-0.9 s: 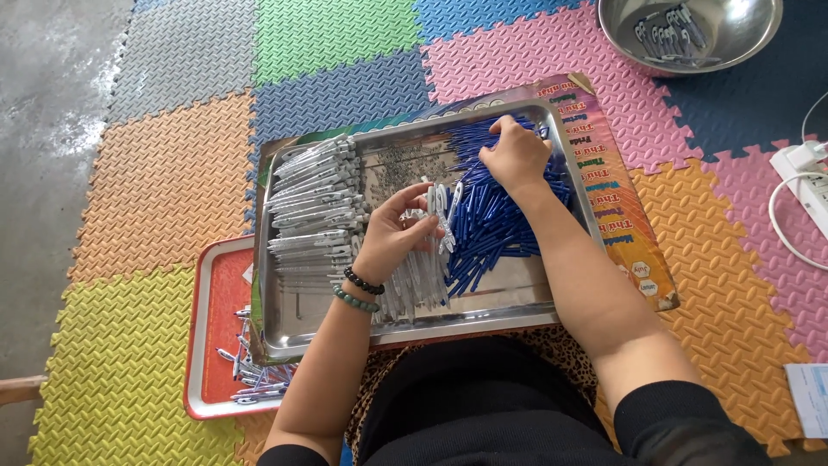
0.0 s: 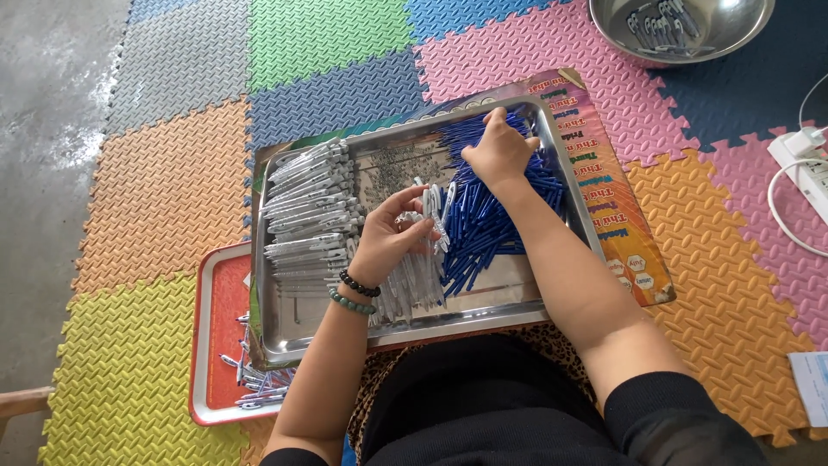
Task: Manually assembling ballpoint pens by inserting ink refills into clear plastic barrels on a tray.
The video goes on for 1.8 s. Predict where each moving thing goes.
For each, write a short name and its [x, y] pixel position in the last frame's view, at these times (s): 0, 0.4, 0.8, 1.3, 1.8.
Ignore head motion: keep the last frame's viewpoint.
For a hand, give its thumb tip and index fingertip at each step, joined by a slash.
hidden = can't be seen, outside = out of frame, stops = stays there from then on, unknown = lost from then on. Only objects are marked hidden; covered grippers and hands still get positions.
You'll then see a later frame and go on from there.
blue ink refill: hidden hidden [448, 152] [441, 174] hidden
left hand: [430, 219]/[423, 186] [429, 219]/[422, 186] [426, 221]/[422, 185] [429, 225]/[427, 193] [422, 220]/[409, 172]
right hand: [470, 147]/[487, 124] [480, 148]/[478, 147] [462, 134]/[460, 133] [448, 150]/[443, 152] [471, 173]/[467, 166]

